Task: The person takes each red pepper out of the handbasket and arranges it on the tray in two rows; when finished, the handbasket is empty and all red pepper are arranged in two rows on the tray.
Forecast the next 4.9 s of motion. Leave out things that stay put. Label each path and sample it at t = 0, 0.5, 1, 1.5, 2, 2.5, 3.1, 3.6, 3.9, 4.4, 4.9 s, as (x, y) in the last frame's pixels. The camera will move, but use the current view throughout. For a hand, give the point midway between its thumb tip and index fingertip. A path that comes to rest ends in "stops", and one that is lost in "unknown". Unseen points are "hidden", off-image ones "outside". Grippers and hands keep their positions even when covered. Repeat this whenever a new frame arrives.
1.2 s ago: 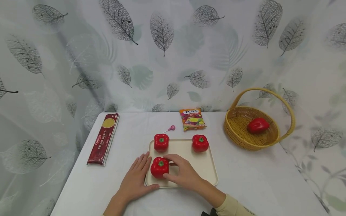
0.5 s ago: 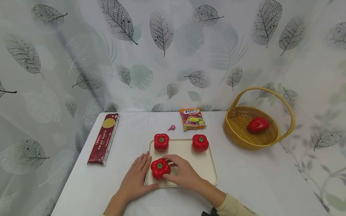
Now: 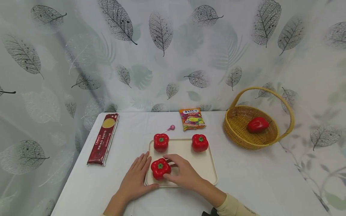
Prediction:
red bell pepper: (258, 125) (258, 125) (258, 125) (258, 125) (258, 125) (258, 125) (257, 123) (255, 123) (249, 127) (247, 127) (247, 124)
right hand: (164, 166) (170, 161) (186, 146) (205, 132) (225, 122) (241, 118) (254, 115) (258, 120) (253, 122) (250, 124) (249, 120)

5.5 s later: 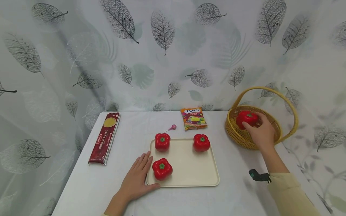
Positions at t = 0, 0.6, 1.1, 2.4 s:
red bell pepper: (247, 120) (241, 121) (235, 126) (207, 162)
right hand: (252, 117) (248, 119) (242, 127) (212, 163)

